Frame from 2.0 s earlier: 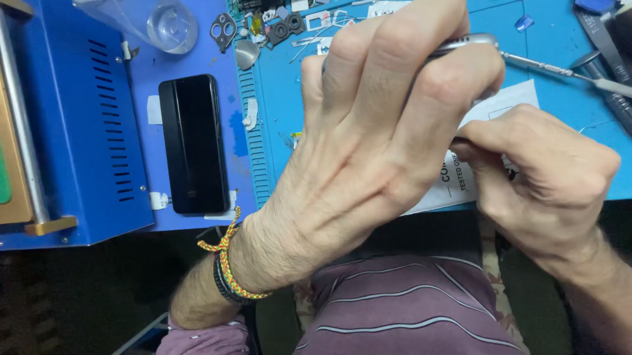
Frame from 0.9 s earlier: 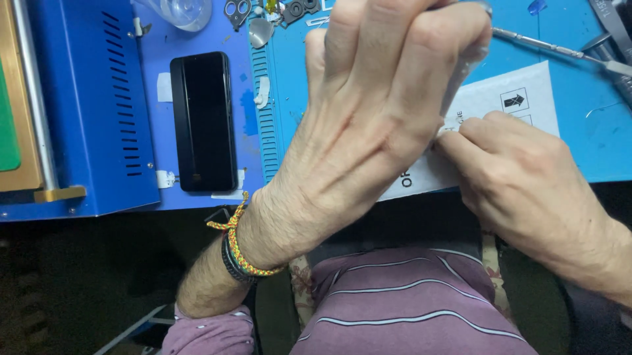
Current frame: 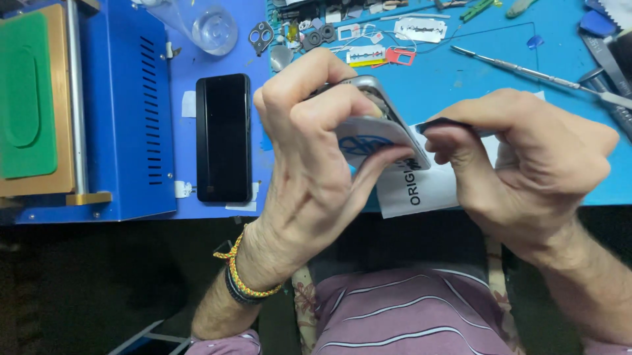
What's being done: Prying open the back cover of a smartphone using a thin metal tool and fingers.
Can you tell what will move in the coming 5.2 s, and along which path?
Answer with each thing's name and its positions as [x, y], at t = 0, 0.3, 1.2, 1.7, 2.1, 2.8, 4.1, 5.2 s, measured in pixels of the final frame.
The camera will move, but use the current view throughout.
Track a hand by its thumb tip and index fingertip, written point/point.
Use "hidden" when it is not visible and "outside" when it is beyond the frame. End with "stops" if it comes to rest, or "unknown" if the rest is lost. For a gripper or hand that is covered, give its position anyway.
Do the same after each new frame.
white smartphone with blue logo: [375, 130] [376, 121] [379, 102] [394, 103] [394, 96] [409, 89] [404, 101] [424, 133]
thin flat metal pry tool: [439, 124] [420, 112] [442, 116] [444, 112] [418, 116] [441, 105] [445, 167] [445, 167]
left hand: [416, 139]/[362, 99] [413, 121]/[373, 92] [414, 120]/[365, 102] [414, 118]/[375, 108] [412, 116]/[376, 104] [401, 93]/[409, 105] [407, 122]/[395, 103] [393, 145]/[329, 90]
right hand: [436, 119]/[441, 120] [433, 101]/[430, 107] [443, 118]/[459, 105] [442, 111]/[456, 104] [444, 104]/[439, 115] [450, 99]/[453, 105] outside [489, 150]/[490, 114]

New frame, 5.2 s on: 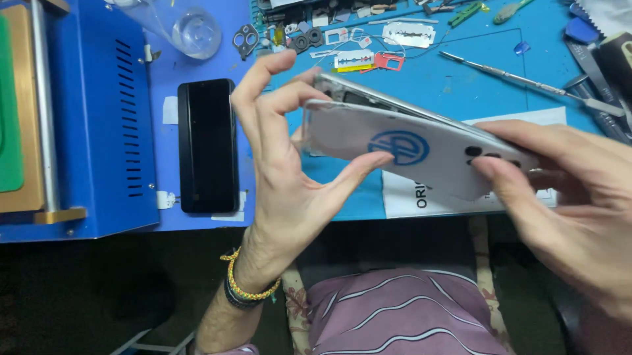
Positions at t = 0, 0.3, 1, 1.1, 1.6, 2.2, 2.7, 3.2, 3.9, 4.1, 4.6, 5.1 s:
white smartphone with blue logo: [420, 143] [437, 144] [442, 143] [446, 142] [440, 139] [438, 144] [440, 148] [433, 149] [401, 178] [399, 181] [410, 177] [427, 148]
thin flat metal pry tool: [443, 179] [443, 179] [443, 179] hidden hidden hidden hidden hidden hidden hidden [468, 155] [463, 155]
left hand: [389, 156]/[322, 101] [383, 158]/[349, 117] [440, 159]/[418, 124] [461, 161]/[439, 122] [467, 150]/[439, 129] [464, 149]/[441, 134] [473, 150]/[432, 144] [461, 169]/[430, 145] [418, 204]/[382, 172] [415, 203]/[386, 174] [433, 202]/[394, 169] [433, 152]/[418, 134]
right hand: [485, 159]/[484, 122] [502, 135]/[501, 111] [488, 137]/[531, 97] [487, 137]/[531, 95] [489, 144]/[514, 119] [489, 146]/[509, 128] [492, 149]/[509, 133] [513, 155]/[466, 134] [438, 197]/[414, 178] [427, 190]/[415, 170] [470, 169]/[479, 146] [500, 153]/[486, 145]

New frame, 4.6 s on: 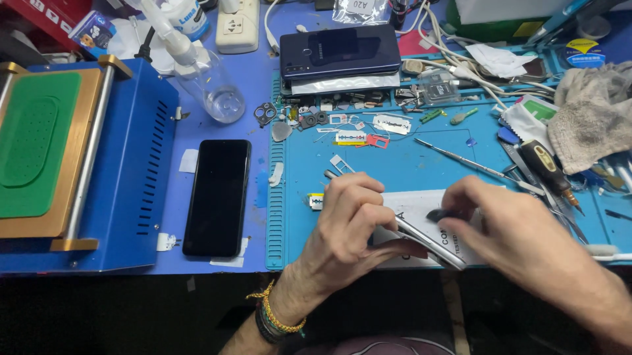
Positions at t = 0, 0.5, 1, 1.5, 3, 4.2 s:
white smartphone with blue logo: [403, 227] [414, 207] [410, 199] [404, 199] [412, 203] [419, 207]
thin flat metal pry tool: [444, 214] [449, 211] [464, 202] [457, 198] [525, 201] [475, 217]
left hand: [422, 249]/[391, 220] [418, 211]/[407, 195] [425, 205]/[395, 185] [390, 175]/[391, 193] [424, 206]/[398, 191] [430, 218]/[409, 194]
right hand: [445, 229]/[450, 211] [467, 214]/[457, 207] [474, 212]/[473, 195] [483, 216]/[458, 203] [532, 201]/[515, 192] [478, 216]/[460, 208]

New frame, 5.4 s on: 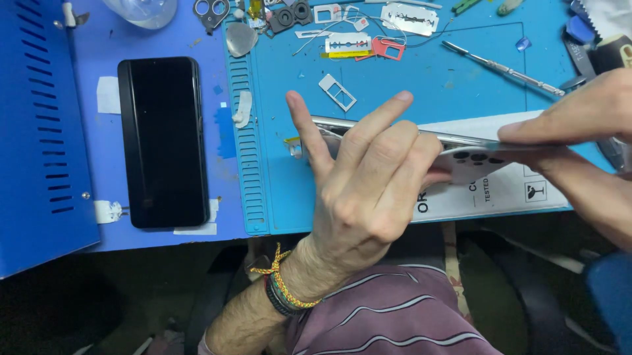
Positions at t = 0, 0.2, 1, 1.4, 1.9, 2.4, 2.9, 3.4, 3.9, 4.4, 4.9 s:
white smartphone with blue logo: [442, 153] [439, 151] [424, 153] [421, 155] [423, 157] [424, 152] [426, 159] [429, 158] [443, 158] [446, 152] [453, 143]
thin flat metal pry tool: [523, 147] [486, 137] [448, 146] [457, 142] [467, 152] [445, 157] [490, 155] [482, 160] [517, 158] [541, 166] [478, 181]
left hand: [446, 151]/[433, 151] [419, 137]/[428, 153] [427, 144]/[409, 166] [455, 188]/[405, 166] [401, 138]/[407, 173] [395, 136]/[410, 172] [393, 140]/[409, 177] [401, 138]/[410, 176] [401, 146]/[414, 182] [482, 174]/[425, 156] [485, 153]/[492, 124]
right hand: [517, 148]/[508, 126] [503, 146]/[473, 129] [466, 133]/[459, 133] [478, 128]/[470, 135] [484, 141]/[473, 138] [470, 151]/[457, 140] [505, 155]/[489, 136] [522, 157]/[494, 145] [547, 155]/[517, 141] [535, 170]/[545, 164] [483, 181]/[491, 171]

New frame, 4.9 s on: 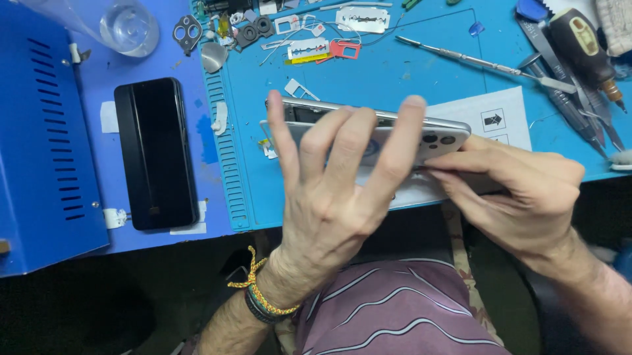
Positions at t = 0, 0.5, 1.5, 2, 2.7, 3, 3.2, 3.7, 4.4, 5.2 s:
white smartphone with blue logo: [375, 136] [365, 129] [349, 134] [344, 135] [359, 132] [354, 134] [351, 139] [350, 143] [348, 143] [343, 137]
thin flat metal pry tool: [425, 170] [421, 167] [465, 135] [446, 132] [459, 72] [476, 91] [497, 93] [494, 113] [499, 119] [465, 127]
left hand: [405, 142]/[405, 115] [409, 153]/[418, 127] [397, 156]/[412, 137] [393, 155]/[410, 137] [428, 176]/[400, 99] [435, 171]/[400, 102] [420, 166]/[400, 110] [409, 166]/[402, 123] [399, 169]/[404, 129] [389, 150]/[405, 129]
right hand: [431, 169]/[434, 160] [430, 170]/[436, 159] [488, 144]/[470, 118] [457, 137]/[444, 123] [458, 76]/[453, 54] [463, 97]/[462, 83] [483, 98]/[491, 77] [480, 116]/[483, 101] [486, 126]/[475, 110] [472, 125]/[461, 107]

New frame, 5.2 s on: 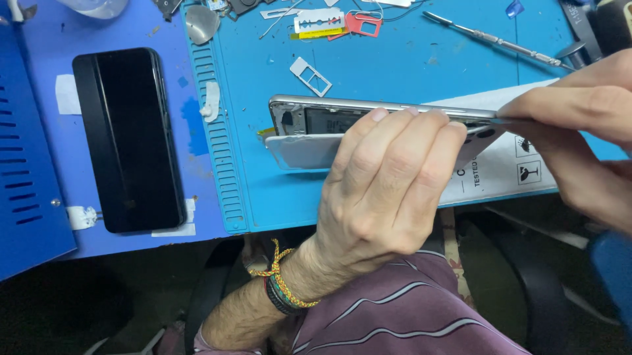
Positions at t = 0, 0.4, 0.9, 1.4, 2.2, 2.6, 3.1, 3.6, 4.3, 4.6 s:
white smartphone with blue logo: [380, 130] [388, 132] [375, 136] [385, 134] [400, 108] [451, 114] [527, 136] [522, 130] [511, 144] [515, 133]
thin flat metal pry tool: [509, 121] [495, 125] [514, 121] [550, 118] hidden hidden hidden hidden hidden hidden
left hand: [442, 149]/[458, 124] [449, 149]/[461, 127] [443, 165]/[459, 139] [448, 152]/[461, 133] [441, 157]/[451, 27] [418, 186]/[374, 39] [474, 235]/[412, 76] [472, 228]/[433, 80] [458, 237]/[414, 74] [558, 252]/[528, 42]
right hand: [516, 120]/[507, 98] [514, 132]/[494, 100] [513, 123]/[498, 127] [520, 132]/[536, 93] [487, 102]/[506, 42] [592, 87]/[575, 23] [510, 230]/[552, 40] [506, 206]/[529, 49] [507, 197]/[528, 57] [498, 186]/[522, 60]

